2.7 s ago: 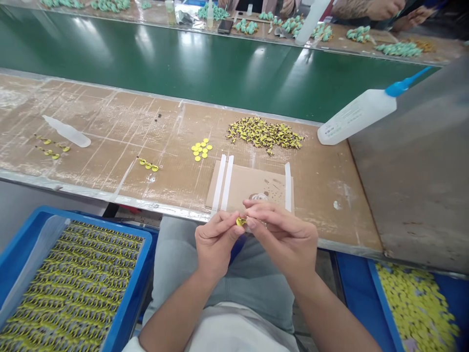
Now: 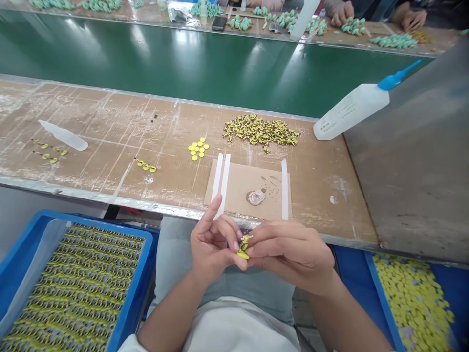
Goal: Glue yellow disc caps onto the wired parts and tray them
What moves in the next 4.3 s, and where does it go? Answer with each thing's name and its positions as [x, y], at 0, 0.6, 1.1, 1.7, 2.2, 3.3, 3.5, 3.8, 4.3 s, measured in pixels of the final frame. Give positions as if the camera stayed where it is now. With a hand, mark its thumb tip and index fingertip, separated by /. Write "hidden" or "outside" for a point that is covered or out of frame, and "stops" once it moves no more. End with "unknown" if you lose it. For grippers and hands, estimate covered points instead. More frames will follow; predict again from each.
yellow and black figure on a yellow disc: [243, 249] [245, 246] [247, 249] [248, 252] [251, 257] [242, 275] [231, 250] [219, 237] [194, 221]
left hand: [247, 269]/[218, 197] [250, 263]/[209, 205] [246, 261]/[207, 206] [244, 264]/[205, 214] [247, 268]/[212, 212] [245, 280]/[220, 224] [231, 263]/[191, 221] [218, 246]/[183, 221] [197, 227]/[152, 204]
right hand: [251, 262]/[248, 260] [259, 252]/[251, 255] [257, 256]/[257, 258] [259, 257]/[259, 264] [261, 262]/[262, 272] [240, 256]/[240, 254] [234, 238]/[234, 238] [224, 235]/[227, 231] [196, 218]/[199, 216]

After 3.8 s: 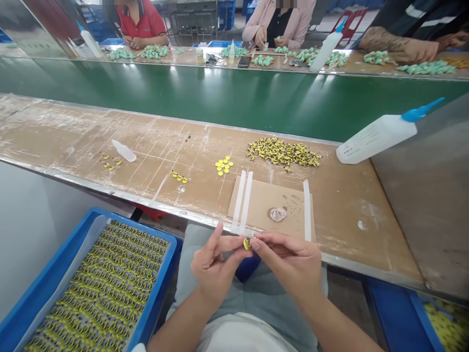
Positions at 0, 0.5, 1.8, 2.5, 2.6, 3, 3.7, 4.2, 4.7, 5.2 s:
yellow and black figure on a yellow disc: [248, 243] [225, 228] [188, 183] stops
yellow disc cap: hidden hidden hidden hidden [181, 227] [205, 231] [267, 244] [260, 247] [267, 247] [266, 244]
left hand: [245, 253]/[218, 225] [226, 234]/[192, 209] [182, 212]/[172, 205] [188, 214]/[182, 205] [197, 216]/[195, 207] [281, 281]/[298, 261] [246, 246]/[243, 222] [258, 254]/[255, 236] [267, 254]/[261, 232] [265, 251]/[268, 239]
right hand: [253, 242]/[255, 239] [228, 225]/[229, 224] [217, 166]/[220, 165] [202, 193]/[194, 190] [174, 230]/[161, 227] [281, 287]/[279, 249] [272, 247]/[276, 240] [268, 250]/[266, 245] [273, 249]/[272, 247] [269, 251]/[266, 243]

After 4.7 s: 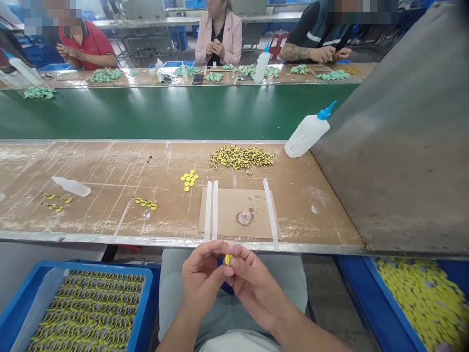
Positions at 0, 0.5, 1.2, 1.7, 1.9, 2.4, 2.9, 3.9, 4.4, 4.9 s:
yellow disc cap: [229, 259] [228, 256] [191, 237] [195, 238] [195, 237] [211, 210] stops
small yellow and black figure part: hidden hidden [245, 175] [244, 171] [250, 173] [257, 205] [249, 213] [245, 214] stops
left hand: [229, 266]/[221, 245] [227, 263]/[227, 251] [190, 242]/[187, 232] [194, 243]/[191, 232] [196, 243]/[192, 232] [212, 214]/[208, 206] stops
right hand: [232, 260]/[235, 257] [229, 263]/[231, 253] [244, 178]/[249, 174] [241, 166]/[245, 169] [246, 173]/[250, 175] [259, 206]/[260, 203] [254, 216]/[254, 212] [251, 215]/[250, 212] [253, 214]/[247, 209] [249, 213]/[243, 208]

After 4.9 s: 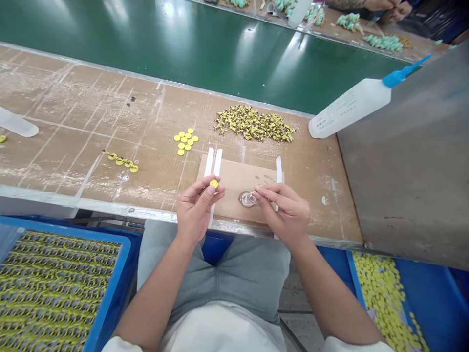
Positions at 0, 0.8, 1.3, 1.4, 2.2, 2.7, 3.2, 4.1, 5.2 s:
yellow disc cap: [214, 184] [232, 211] [235, 221] [234, 221] [171, 151] [144, 122] [140, 124] stops
small yellow and black figure part: [253, 194] [271, 211] [258, 221] [264, 218] [303, 204] [290, 197] [290, 194] [280, 193] [281, 193]
yellow disc cap: hidden hidden hidden hidden hidden hidden hidden [179, 147] [229, 205]
left hand: [214, 187]/[213, 177] [232, 217]/[230, 204] [234, 226]/[232, 211] [234, 226]/[232, 211] [180, 162]/[172, 148] [154, 127]/[146, 120] [130, 127]/[138, 118] [177, 153]/[186, 147] [230, 211]/[228, 197]
right hand: [260, 195]/[256, 188] [277, 212]/[281, 205] [266, 224]/[272, 217] [271, 223]/[277, 216] [308, 205]/[314, 202] [294, 198]/[300, 195] [294, 196]/[300, 193] [286, 195]/[288, 191] [286, 194]/[287, 191]

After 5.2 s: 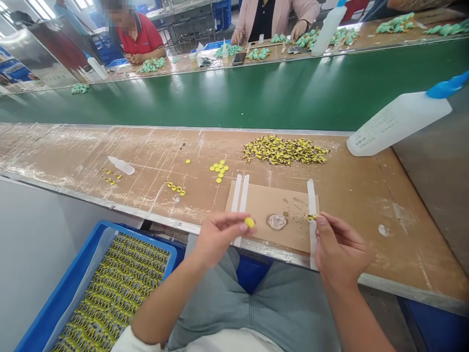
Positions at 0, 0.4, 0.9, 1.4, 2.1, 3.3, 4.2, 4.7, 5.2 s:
small yellow and black figure part: [311, 217] [309, 216] [307, 217] [305, 226] [302, 248] [277, 249] [273, 247] [269, 245] [267, 248]
yellow disc cap: [249, 223] [250, 230] [251, 237] [252, 245] [268, 243] [268, 248] [265, 247] stops

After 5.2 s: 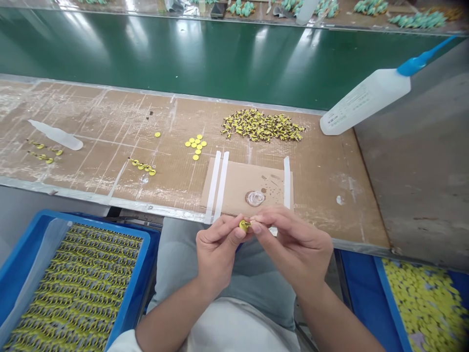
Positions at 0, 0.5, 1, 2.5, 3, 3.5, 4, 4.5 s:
small yellow and black figure part: [248, 226] [249, 226] [255, 239] [257, 261] [256, 259] [250, 250] [253, 256] [248, 250]
yellow disc cap: [243, 226] [245, 230] [253, 245] [258, 277] [256, 274] [251, 264] [253, 271] [252, 265]
left hand: [243, 229]/[241, 218] [243, 231]/[242, 221] [255, 248]/[248, 240] [269, 292]/[219, 238] [265, 283]/[220, 245] [260, 284]/[208, 211] [262, 297]/[214, 207] [262, 297]/[205, 210]
right hand: [255, 224]/[258, 224] [254, 224]/[256, 224] [255, 232]/[259, 224] [251, 265]/[260, 254] [252, 263]/[259, 252] [253, 254]/[258, 237] [262, 269]/[260, 276] [262, 260]/[261, 268]

